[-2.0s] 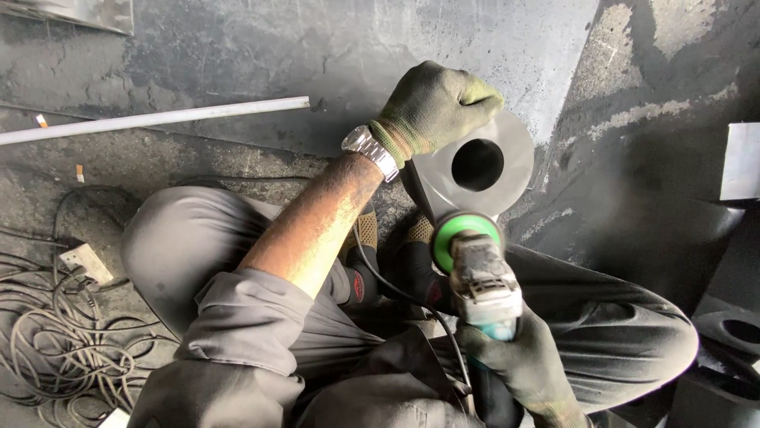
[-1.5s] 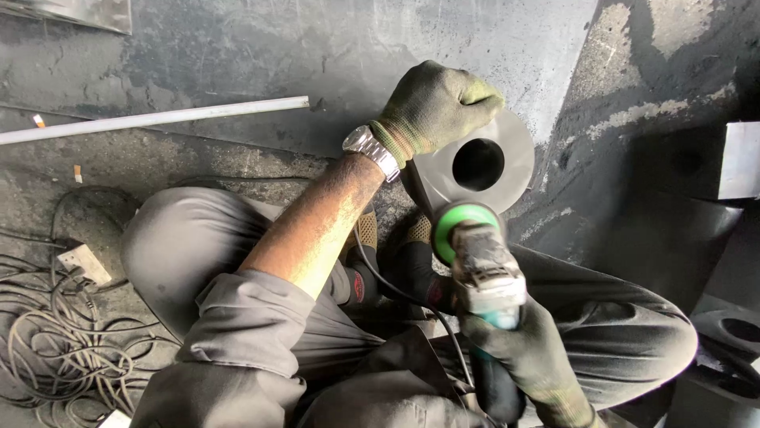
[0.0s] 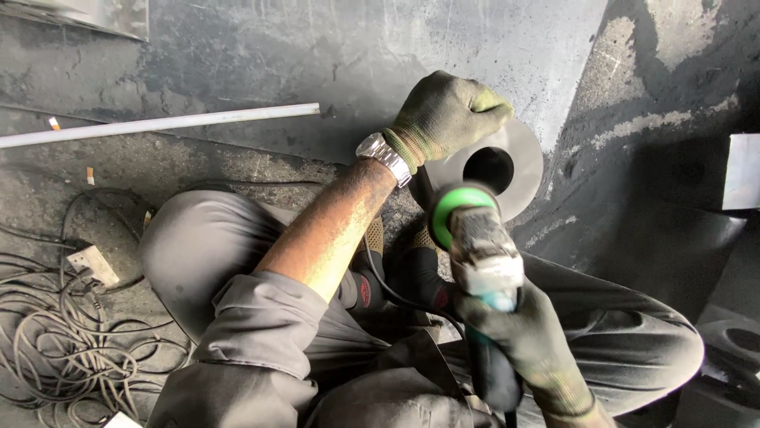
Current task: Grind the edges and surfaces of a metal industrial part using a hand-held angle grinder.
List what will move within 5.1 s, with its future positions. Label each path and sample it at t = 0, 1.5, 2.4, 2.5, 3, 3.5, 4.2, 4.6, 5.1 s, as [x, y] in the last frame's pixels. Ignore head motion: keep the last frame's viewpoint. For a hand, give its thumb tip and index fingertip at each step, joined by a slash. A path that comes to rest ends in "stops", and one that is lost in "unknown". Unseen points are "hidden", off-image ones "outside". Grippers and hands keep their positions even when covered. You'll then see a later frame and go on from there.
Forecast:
angle grinder with green disc: [487, 277] [552, 321] [506, 277] [499, 264] [532, 310] [488, 287] [508, 302] [490, 277] [489, 278]
left hand: [507, 112]/[502, 111] [495, 92]/[484, 105] [489, 365]/[482, 356] [483, 353]/[481, 339] [503, 402]/[491, 394] [477, 380]/[477, 368] [489, 387]/[484, 365] [476, 363]/[475, 362] [476, 366]/[477, 362]
right hand: [465, 308]/[470, 279] [532, 349]/[529, 321] [504, 305]/[491, 279] [496, 291]/[484, 269] [528, 342]/[519, 316] [485, 322]/[479, 287] [504, 331]/[497, 303] [488, 308]/[480, 283] [487, 312]/[482, 281]

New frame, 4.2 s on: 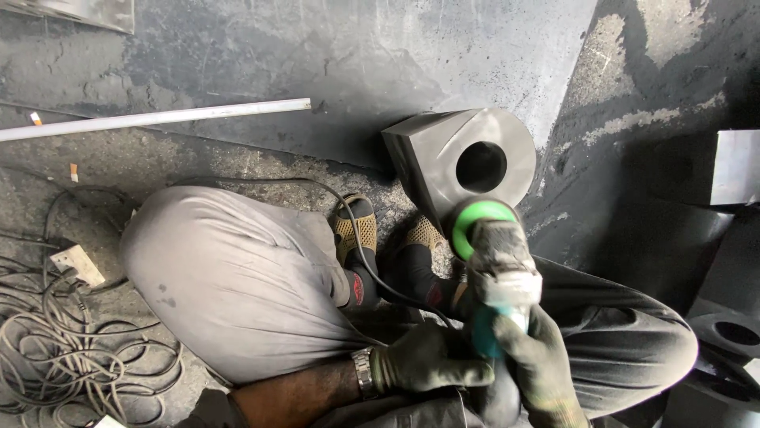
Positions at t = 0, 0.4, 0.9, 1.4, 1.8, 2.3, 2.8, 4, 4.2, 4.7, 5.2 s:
angle grinder with green disc: [503, 297] [486, 272] [485, 274] [481, 267] [512, 302] [519, 314] [552, 323] [469, 296] [464, 290] [480, 288] [479, 290]
metal block with round hole: [469, 168] [469, 168] [469, 168] [469, 168] [469, 168] [469, 168] [492, 166] [470, 158] stops
left hand: [486, 381]/[481, 360] [474, 358]/[472, 357] [473, 360]/[474, 357] [472, 352]/[471, 345] [490, 388]/[497, 360] [467, 366]/[431, 363] [464, 156]/[425, 117] [441, 138]/[448, 84] [432, 117]/[449, 92] [447, 120]/[446, 91] [437, 118]/[442, 89]
right hand: [500, 326]/[493, 298] [485, 303]/[476, 279] [484, 307]/[478, 277] [479, 295]/[471, 268] [507, 331]/[499, 305] [521, 353]/[515, 323] [554, 347]/[537, 315] [465, 327]/[457, 294] [459, 320]/[453, 282] [478, 316]/[471, 288] [481, 316]/[471, 281]

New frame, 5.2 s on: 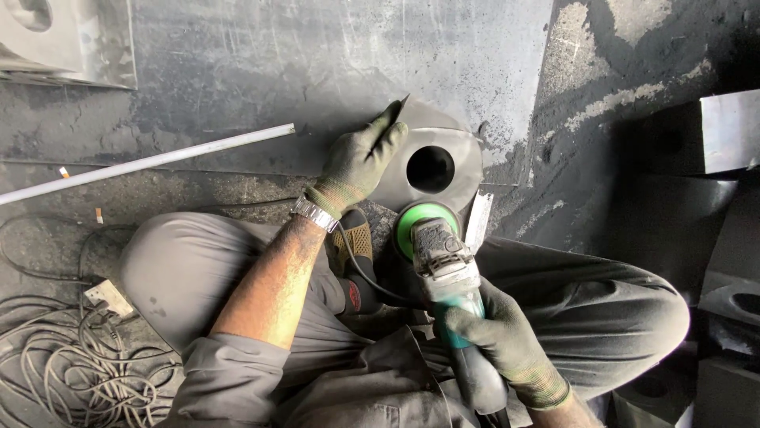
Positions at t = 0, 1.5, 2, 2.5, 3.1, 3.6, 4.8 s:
angle grinder with green disc: [452, 289] [480, 287] [448, 273] [456, 273] [470, 307] [474, 290] [446, 309]
metal block with round hole: [425, 163] [430, 160] [428, 161] [433, 163] [413, 166] stops
left hand: [394, 132]/[397, 105] [389, 128]/[399, 101] [391, 128]/[401, 108] [403, 128]/[403, 113] [413, 145]/[416, 91] [401, 161]/[435, 107] [406, 163]/[437, 110]
right hand: [453, 313]/[447, 281] [478, 318]/[471, 291] [442, 305]/[438, 275] [449, 301]/[444, 276] [465, 342]/[461, 313] [471, 326]/[466, 295] [439, 340]/[431, 298]

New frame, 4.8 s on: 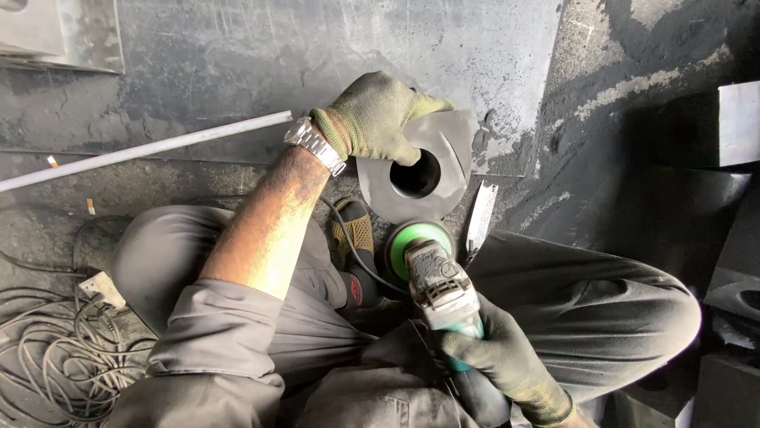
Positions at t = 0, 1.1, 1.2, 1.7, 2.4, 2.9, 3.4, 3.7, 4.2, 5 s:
angle grinder with green disc: [451, 310] [490, 265] [479, 279] [501, 303] [476, 301] [482, 289] [480, 279] [432, 294] [453, 287] [448, 293]
left hand: [411, 158]/[444, 102] [431, 125]/[439, 104] [438, 120]/[435, 113] [389, 170]/[337, 122] [419, 163]/[455, 98] [424, 164]/[450, 103] [429, 164]/[453, 96] [428, 165]/[452, 97] [443, 146]/[453, 102] [434, 124]/[450, 105]
right hand: [444, 343]/[435, 298] [490, 296]/[484, 269] [469, 311]/[466, 283] [491, 342]/[489, 313] [466, 339]/[464, 309] [470, 323]/[466, 297] [472, 309]/[469, 290] [420, 331]/[418, 295] [441, 320]/[440, 292] [443, 332]/[436, 298]

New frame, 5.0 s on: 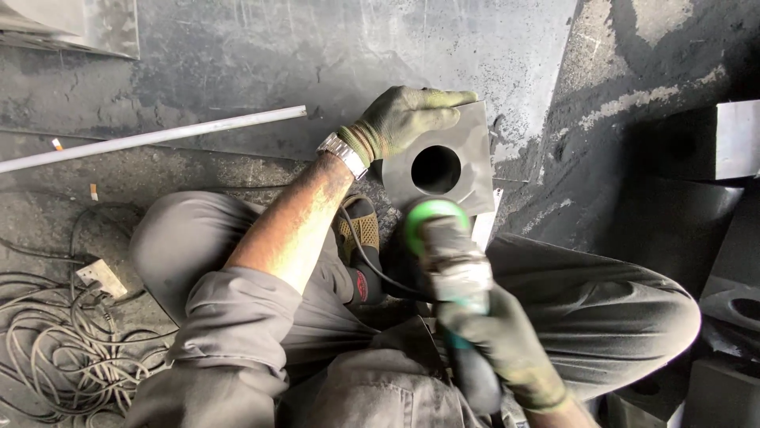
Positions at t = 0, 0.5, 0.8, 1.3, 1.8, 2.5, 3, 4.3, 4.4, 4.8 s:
angle grinder with green disc: [458, 287] [491, 290] [461, 261] [528, 295] [527, 284] [526, 284] [536, 285] [515, 262] [518, 272] [528, 287]
left hand: [454, 120]/[469, 102] [462, 118]/[476, 109] [444, 97]/[465, 103] [480, 313]/[479, 303] [505, 355]/[501, 345] [498, 358]/[496, 348] [500, 355]/[488, 349] [459, 112]/[455, 107] stops
right hand: [454, 324]/[446, 292] [482, 322]/[475, 307] [454, 299]/[451, 273] [529, 318]/[518, 302] [520, 304]/[509, 290] [519, 306]/[510, 294] [530, 310]/[522, 294] [509, 282]/[498, 266] [515, 297]/[504, 282] [524, 307]/[513, 294]

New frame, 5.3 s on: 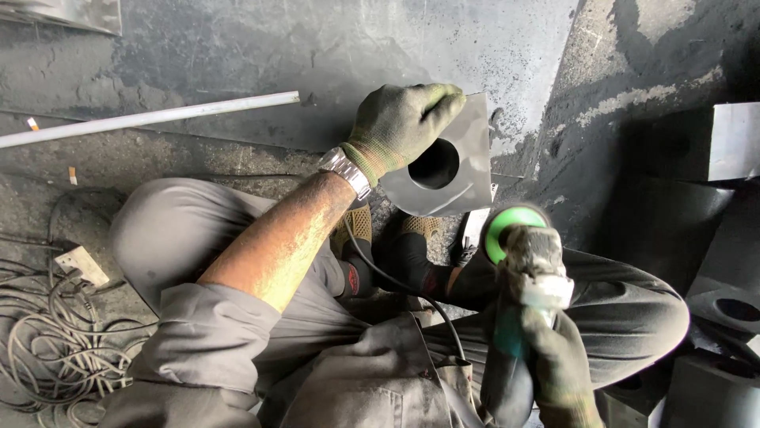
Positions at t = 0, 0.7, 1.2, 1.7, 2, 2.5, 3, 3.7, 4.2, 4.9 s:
angle grinder with green disc: [533, 297] [497, 267] [498, 268] [523, 268] [526, 270] [534, 284] [483, 282] [489, 284] [472, 283] [516, 288]
right hand: [532, 321]/[519, 301] [491, 289]/[482, 275] [495, 295]/[486, 274] [520, 292]/[509, 278] [523, 288]/[513, 277] [533, 303]/[520, 289] [479, 314]/[475, 288] [484, 319]/[480, 291] [467, 319]/[461, 290] [513, 316]/[507, 294]

